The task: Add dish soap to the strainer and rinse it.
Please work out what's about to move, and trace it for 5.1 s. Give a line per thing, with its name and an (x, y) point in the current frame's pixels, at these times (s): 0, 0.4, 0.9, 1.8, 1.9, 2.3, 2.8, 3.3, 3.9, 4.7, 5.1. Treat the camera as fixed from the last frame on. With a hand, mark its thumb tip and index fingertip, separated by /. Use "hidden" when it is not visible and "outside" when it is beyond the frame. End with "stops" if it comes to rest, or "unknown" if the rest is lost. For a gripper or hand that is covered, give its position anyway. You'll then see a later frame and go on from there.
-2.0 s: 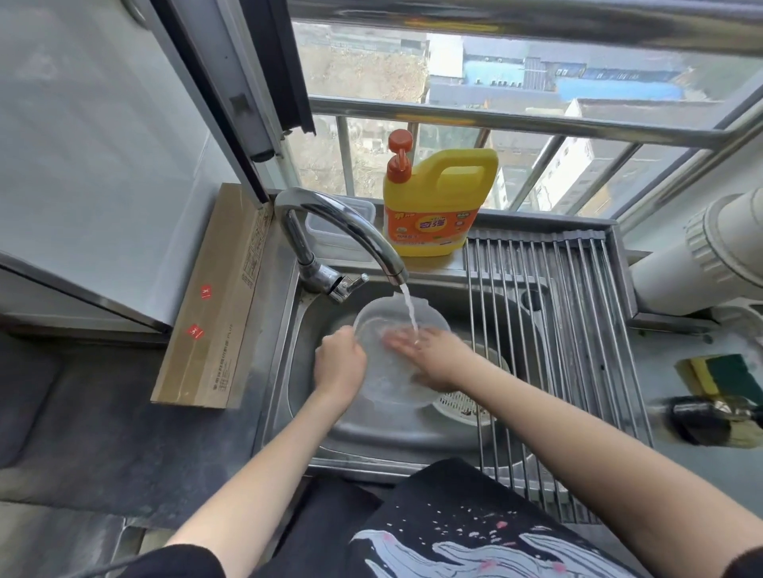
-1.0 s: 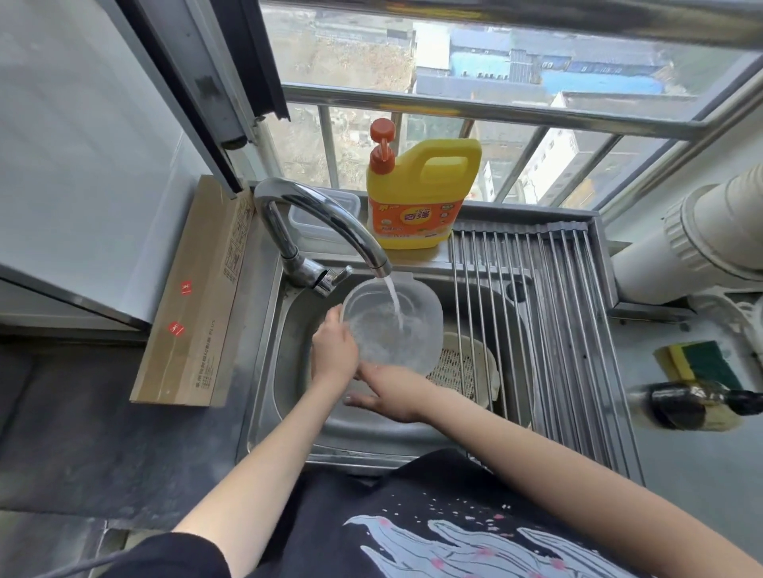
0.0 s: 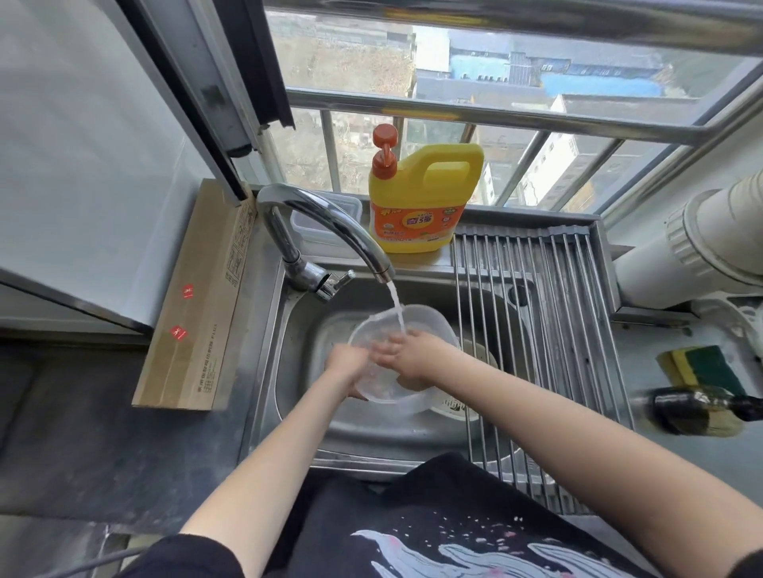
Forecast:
clear plastic container: (403, 355) (388, 344) (389, 341) (397, 351) (396, 363) (378, 344) (365, 312) (387, 351) (394, 342) (402, 309) (398, 326)
left hand: (365, 361)/(365, 362) (346, 336)/(353, 332) (361, 358)/(363, 339) (376, 323)/(360, 347) (380, 337)/(367, 348) (355, 332)/(356, 322) (344, 329)/(337, 299) (383, 407)/(358, 332) (362, 297)/(365, 327) (354, 293)/(366, 310) (355, 296)/(368, 304)
right hand: (401, 368)/(368, 349) (403, 347)/(391, 316) (443, 325)/(435, 286) (426, 308)/(420, 323) (414, 316)/(412, 324) (399, 331)/(392, 317) (411, 333)/(414, 336) (427, 320)/(409, 334) (426, 282)/(418, 285) (395, 355)/(375, 325) (426, 300)/(456, 276)

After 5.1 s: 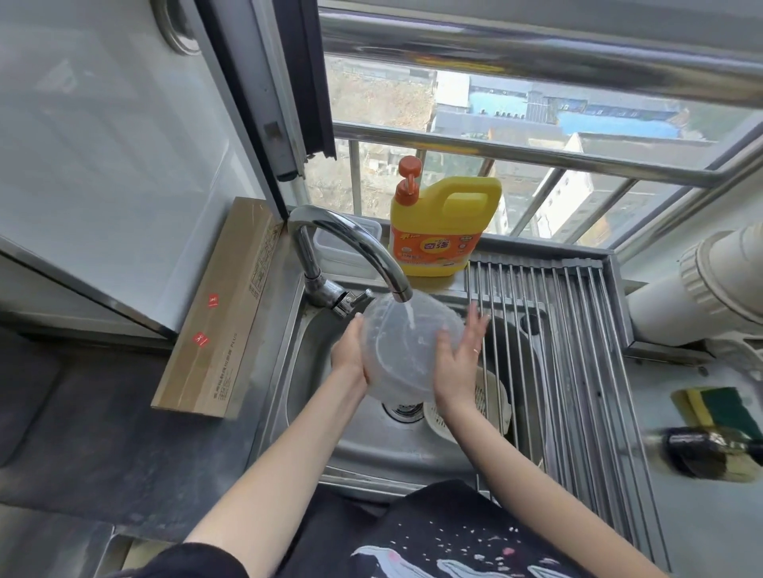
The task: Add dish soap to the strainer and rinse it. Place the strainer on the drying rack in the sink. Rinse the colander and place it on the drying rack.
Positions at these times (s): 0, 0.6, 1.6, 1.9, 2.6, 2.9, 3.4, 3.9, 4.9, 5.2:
clear plastic container: (411, 346) (408, 367) (456, 384) (502, 363) (525, 301) stops
cream plastic colander: (471, 405) (471, 405) (471, 405) (471, 405) (471, 405) (471, 405) (462, 404) (469, 426) (447, 404) (388, 380)
left hand: (371, 315)/(382, 323) (373, 337)/(399, 363) (418, 356)/(417, 374) (458, 369)/(454, 371) (515, 311)/(483, 286) (483, 313)/(476, 303) (440, 408)/(427, 401) (432, 405)/(436, 378) (407, 389)/(409, 368) (344, 378)/(342, 356)
right hand: (440, 322)/(470, 300) (459, 332)/(441, 339) (500, 362)/(473, 365) (552, 344)/(534, 356) (562, 273)/(570, 271) (570, 280)/(580, 276) (491, 404)/(491, 382) (498, 406)/(505, 382) (494, 416)/(495, 397) (503, 405)/(496, 391)

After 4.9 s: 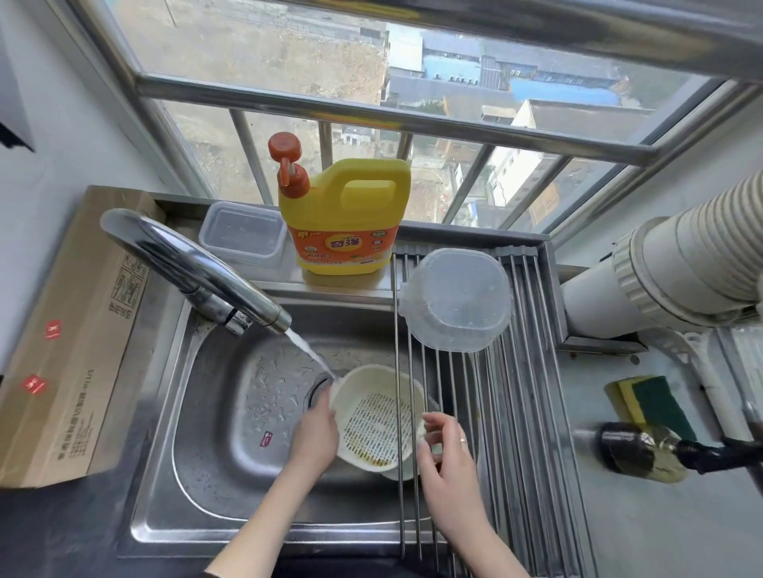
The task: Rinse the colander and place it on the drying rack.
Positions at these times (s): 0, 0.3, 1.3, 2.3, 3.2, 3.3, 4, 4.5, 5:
cream plastic colander: (377, 417) (304, 401) (310, 356) (338, 341) (318, 344) (332, 342) (337, 349) (355, 351) (331, 374)
left hand: (329, 407)/(333, 381) (246, 408)/(246, 378) (296, 387)/(297, 372) (312, 381)/(302, 364) (312, 372)/(310, 363) (306, 363)/(306, 365) (315, 385)/(323, 368) (347, 362)/(348, 363) (274, 377)/(297, 384)
right hand: (418, 440)/(418, 420) (427, 427)/(418, 413) (338, 349)/(328, 306) (363, 370)/(355, 359) (355, 378)/(345, 336) (373, 360)/(369, 322) (350, 352)/(364, 325) (357, 336)/(363, 307) (359, 333)/(348, 347)

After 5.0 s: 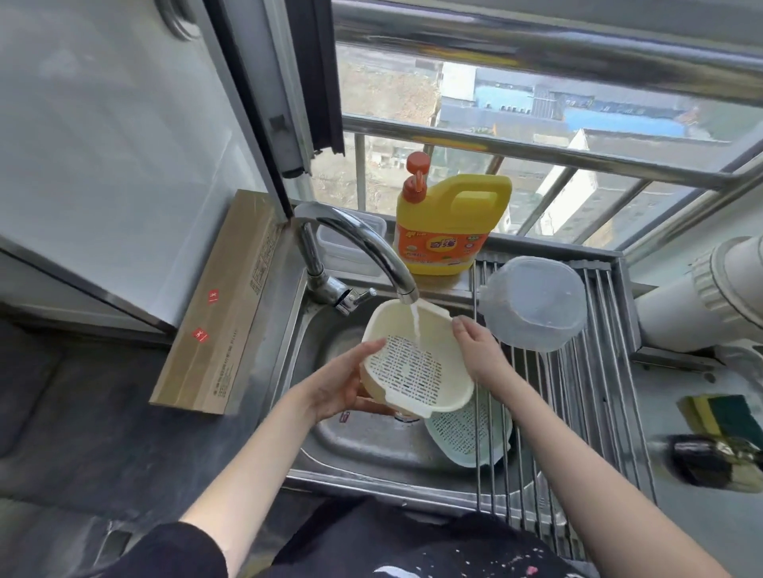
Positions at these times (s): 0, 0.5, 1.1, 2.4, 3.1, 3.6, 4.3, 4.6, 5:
cream plastic colander: (417, 358) (374, 348) (389, 342) (418, 365) (400, 369) (423, 361) (421, 353) (435, 351) (432, 326)
left hand: (391, 343)/(400, 356) (356, 371)/(347, 338) (367, 374)/(386, 356) (391, 340)/(391, 364) (370, 343)/(383, 336) (377, 313)/(381, 318) (386, 337)/(380, 339) (411, 348)/(428, 353) (426, 343)/(433, 339)
right hand: (452, 320)/(440, 332) (380, 355)/(383, 313) (403, 411)/(371, 394) (423, 334)/(401, 321) (396, 344)/(402, 357) (384, 304)/(397, 319) (445, 285)/(441, 277) (475, 279)/(475, 304) (444, 264)/(432, 267)

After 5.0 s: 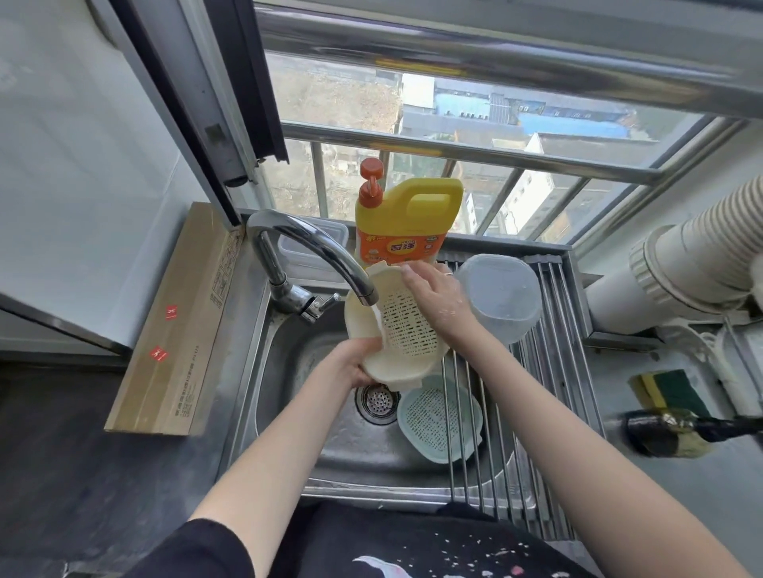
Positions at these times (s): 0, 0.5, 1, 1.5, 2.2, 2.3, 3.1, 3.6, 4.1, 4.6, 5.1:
cream plastic colander: (397, 327) (412, 352) (410, 355) (392, 337) (360, 376) (357, 383) (402, 356) (396, 355) (396, 329) (388, 368) (365, 366)
left hand: (393, 344)/(400, 340) (400, 312)/(396, 311) (396, 311)/(395, 315) (364, 342)/(362, 320) (311, 370)/(330, 382) (316, 384)/(323, 393) (353, 367)/(383, 341) (352, 329)/(371, 332) (329, 303)/(375, 315) (332, 392)/(370, 385) (326, 326)/(333, 342)
right hand: (403, 266)/(393, 270) (433, 307)/(415, 289) (420, 308)/(415, 297) (418, 366)/(432, 344) (338, 334)/(353, 307) (334, 335)/(351, 317) (442, 344)/(409, 359) (425, 360)/(406, 358) (438, 326)/(425, 338) (410, 325)/(406, 334) (398, 347)/(381, 359)

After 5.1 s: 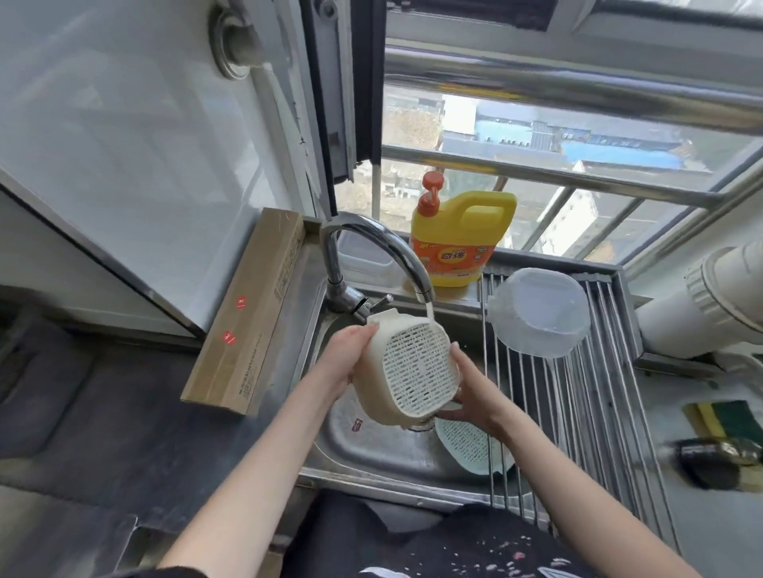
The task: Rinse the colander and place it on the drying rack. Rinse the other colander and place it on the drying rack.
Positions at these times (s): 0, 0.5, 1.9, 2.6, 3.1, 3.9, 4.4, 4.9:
cream plastic colander: (407, 369) (437, 429) (546, 395) (535, 375) stops
light green plastic colander: (476, 440) (476, 440) (476, 440) (476, 440) (476, 440) (478, 428) (426, 369) (417, 350)
left hand: (378, 323)/(384, 338) (425, 389)/(425, 409) (538, 389)/(504, 372) (525, 373)/(488, 355) (467, 385)/(458, 382) (334, 408)/(341, 402) (378, 358)/(369, 366) (402, 305)/(398, 332)
right hand: (445, 347)/(427, 360) (473, 390)/(476, 416) (589, 367)/(576, 376) (578, 350)/(577, 342) (554, 376)/(536, 366) (445, 444)/(442, 445) (463, 359)/(449, 371) (465, 330)/(439, 340)

